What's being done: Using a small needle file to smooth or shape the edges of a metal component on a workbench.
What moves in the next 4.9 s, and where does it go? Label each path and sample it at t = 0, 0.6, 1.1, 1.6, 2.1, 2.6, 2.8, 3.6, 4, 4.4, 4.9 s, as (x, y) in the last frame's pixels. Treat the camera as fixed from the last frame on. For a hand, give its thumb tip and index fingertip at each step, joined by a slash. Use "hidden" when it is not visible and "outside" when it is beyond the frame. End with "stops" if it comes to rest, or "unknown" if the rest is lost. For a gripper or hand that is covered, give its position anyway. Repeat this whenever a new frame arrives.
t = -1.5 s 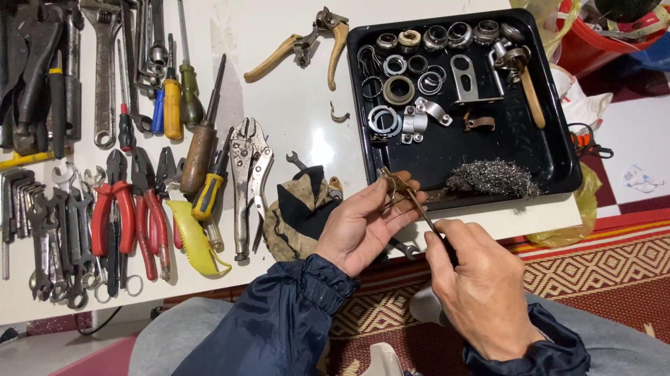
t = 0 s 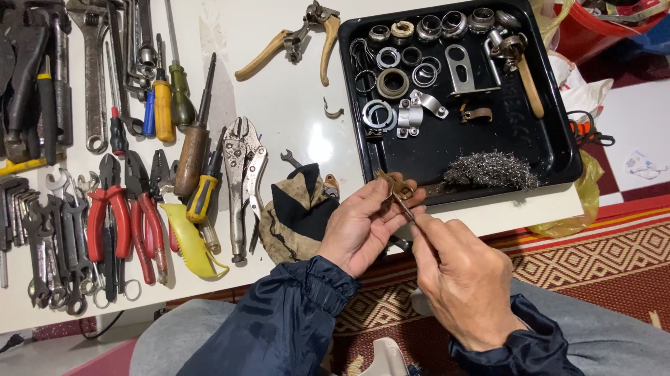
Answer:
small needle file: (412, 219) (406, 210) (405, 211) (407, 211) (407, 207) (404, 211) (405, 210) (417, 211) (411, 208) (410, 208) (405, 210)
right hand: (415, 229)/(417, 218) (412, 226)/(413, 208) (411, 226)/(411, 211) (414, 225)/(412, 209) (418, 225)/(414, 207) (411, 226)/(407, 217) (415, 219)/(402, 212) (428, 228)/(422, 210) (424, 228)/(419, 211) (422, 222)/(415, 208) (416, 227)/(410, 214)

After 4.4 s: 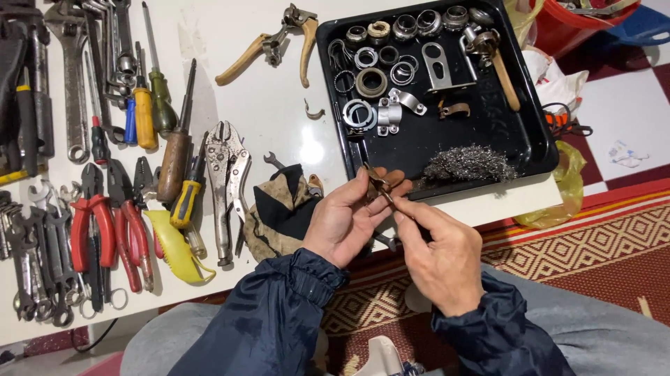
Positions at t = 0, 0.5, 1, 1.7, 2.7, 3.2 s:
small needle file: (392, 202) (386, 204) (391, 199) (457, 157) (472, 127) (454, 123)
rusty curved metal clamp piece: (377, 182) (375, 181) (378, 176) (359, 133) (359, 164) (365, 168)
left hand: (364, 172)/(384, 175) (363, 170)/(385, 174) (372, 165)/(384, 165) (366, 143)/(367, 128) (353, 147)/(368, 156) (352, 150)/(369, 155)
right hand: (402, 214)/(396, 202) (396, 220)/(390, 207) (397, 217)/(393, 199) (455, 183)/(464, 166) (485, 132)/(488, 132) (448, 173)/(452, 146)

